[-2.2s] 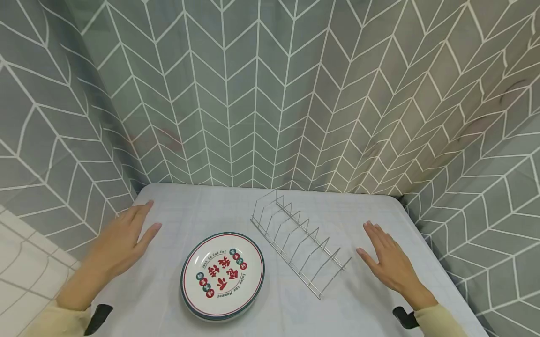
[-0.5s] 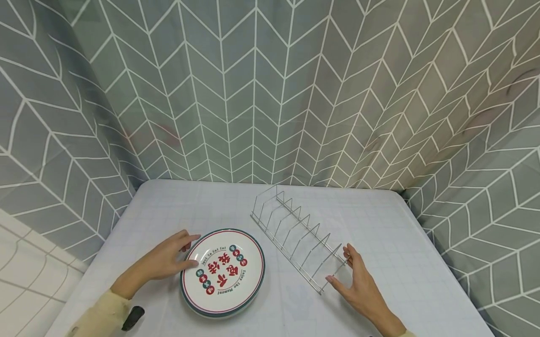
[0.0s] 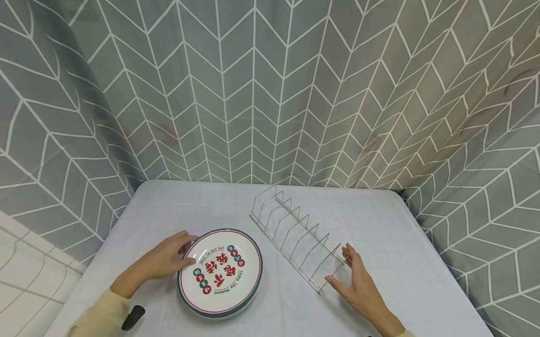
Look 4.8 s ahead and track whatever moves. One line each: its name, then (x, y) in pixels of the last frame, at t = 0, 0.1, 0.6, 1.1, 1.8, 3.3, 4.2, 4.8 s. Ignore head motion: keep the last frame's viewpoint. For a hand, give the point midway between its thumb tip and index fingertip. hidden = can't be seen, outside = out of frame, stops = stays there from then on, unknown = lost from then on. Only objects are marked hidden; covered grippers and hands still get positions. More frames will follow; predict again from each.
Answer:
white plate with red characters and colored dots: (220, 271) (217, 269) (213, 259) (217, 241) (250, 155) (269, 190) stops
left hand: (193, 254) (190, 250) (189, 234) (194, 211) (237, 128) (267, 170) (268, 175) (236, 184)

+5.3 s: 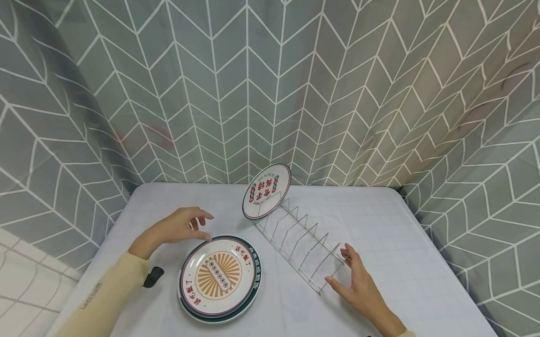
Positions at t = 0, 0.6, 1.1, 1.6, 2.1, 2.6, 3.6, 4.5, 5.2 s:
white plate with orange sunburst: (218, 275) (218, 275) (218, 275) (217, 275) (216, 272) (210, 267) (203, 243) (256, 162) (268, 176)
left hand: (208, 231) (200, 251) (199, 255) (198, 256) (198, 255) (191, 246) (192, 223) (246, 139) (264, 156)

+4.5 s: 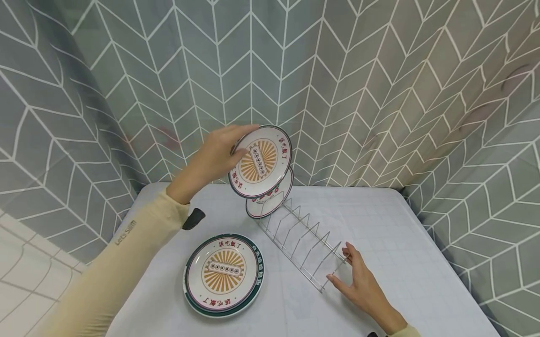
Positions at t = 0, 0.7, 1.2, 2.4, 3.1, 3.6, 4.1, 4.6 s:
white plate with orange sunburst: (259, 161) (271, 175) (271, 183) (275, 198) stops
left hand: (249, 138) (267, 155) (271, 166) (273, 180) (273, 180) (269, 178) (242, 199) (204, 240)

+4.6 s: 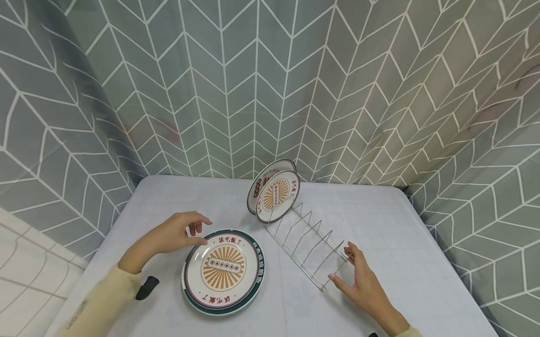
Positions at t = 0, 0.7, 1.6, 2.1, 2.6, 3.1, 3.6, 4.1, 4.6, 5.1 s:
white plate with orange sunburst: (224, 268) (224, 267) (217, 260) (217, 257) (218, 256) (220, 256) (239, 202) (287, 164) (288, 187) (288, 198)
left hand: (205, 237) (198, 255) (193, 245) (200, 237) (204, 235) (209, 232) (225, 181) (282, 143) (289, 169) (291, 180)

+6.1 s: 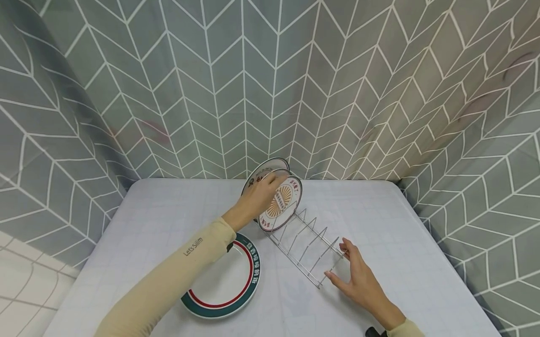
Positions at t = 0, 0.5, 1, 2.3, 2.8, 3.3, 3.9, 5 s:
plate with teal rim and red ring: (219, 273) (219, 273) (219, 273) (218, 272) (218, 272) (218, 271) (218, 267) (212, 254)
left hand: (278, 182) (279, 183) (280, 185) (203, 252) (203, 253) (203, 251) (202, 246) (200, 228)

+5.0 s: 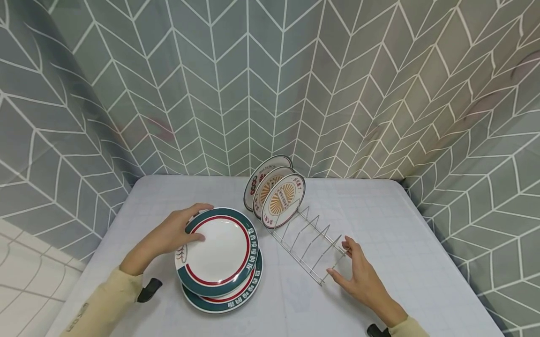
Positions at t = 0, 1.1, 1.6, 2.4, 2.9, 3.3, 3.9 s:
plate with teal rim and red ring: (216, 250) (236, 191) (280, 177) (297, 194) (295, 202) (293, 206) (293, 206)
left hand: (204, 225) (222, 164) (278, 150) (300, 173) (298, 182) (294, 185) (292, 187)

